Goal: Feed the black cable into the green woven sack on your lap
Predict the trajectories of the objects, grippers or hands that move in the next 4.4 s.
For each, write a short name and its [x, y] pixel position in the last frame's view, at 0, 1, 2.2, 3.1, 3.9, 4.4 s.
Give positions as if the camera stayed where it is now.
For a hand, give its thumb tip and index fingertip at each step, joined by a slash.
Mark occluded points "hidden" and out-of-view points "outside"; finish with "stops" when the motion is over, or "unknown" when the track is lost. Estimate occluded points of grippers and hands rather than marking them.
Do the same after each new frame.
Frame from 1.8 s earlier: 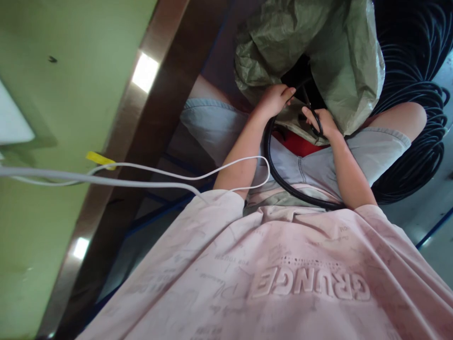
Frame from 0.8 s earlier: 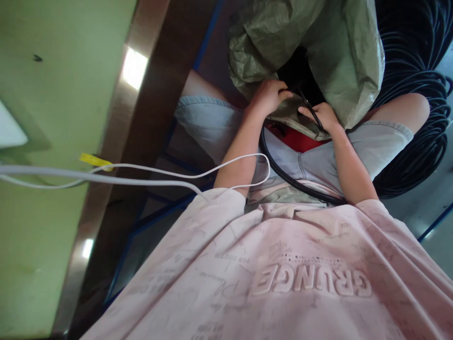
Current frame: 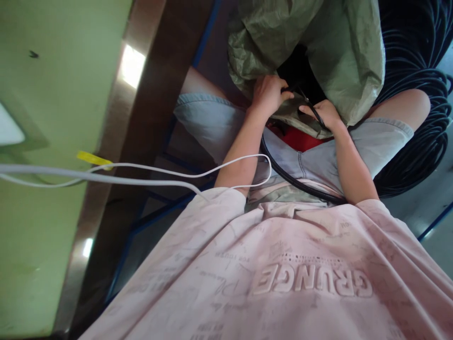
left hand: [292, 93]/[293, 92] [289, 93]/[291, 93] [285, 86]/[287, 94] [283, 88]/[284, 99] [283, 97]/[286, 103] [288, 96]/[291, 98]
right hand: [299, 105]/[311, 116] [298, 105]/[310, 117] [298, 103]/[304, 120] [300, 101]/[305, 121] [295, 103]/[304, 123] [298, 105]/[306, 119]

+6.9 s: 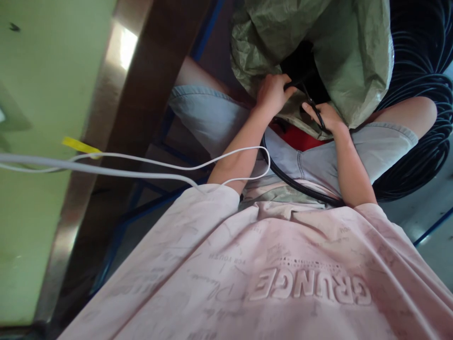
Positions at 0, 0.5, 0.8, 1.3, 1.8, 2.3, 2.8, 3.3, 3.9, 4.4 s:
left hand: [295, 89]/[295, 84] [290, 85]/[291, 99] [290, 85]/[294, 99] [297, 84]/[298, 92] [295, 89]/[297, 84] [300, 96]/[302, 91] [299, 88]/[299, 91] [298, 95]/[302, 94] [296, 96]/[299, 95] [283, 78]/[286, 86]
right hand: [302, 104]/[311, 119] [307, 94]/[307, 120] [304, 97]/[308, 117] [307, 94]/[310, 117] [306, 101]/[318, 104] [305, 100]/[312, 114] [302, 102]/[311, 111] [303, 102]/[315, 107] [304, 101]/[316, 106] [309, 92]/[314, 109]

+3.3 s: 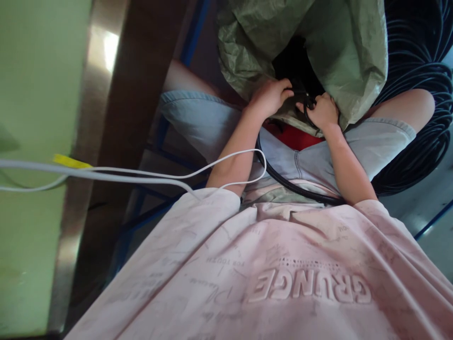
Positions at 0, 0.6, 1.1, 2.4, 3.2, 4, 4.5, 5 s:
left hand: [292, 93]/[296, 91] [289, 94]/[293, 92] [275, 76]/[279, 84] [283, 78]/[285, 94] [291, 95]/[293, 86] [289, 95]/[295, 83] [289, 98]/[293, 91] [287, 95]/[293, 89]
right hand: [297, 100]/[310, 104] [299, 98]/[311, 102] [303, 88]/[310, 106] [295, 94]/[302, 115] [299, 91]/[306, 113] [301, 88]/[305, 113] [298, 92]/[302, 109] [300, 89]/[302, 107]

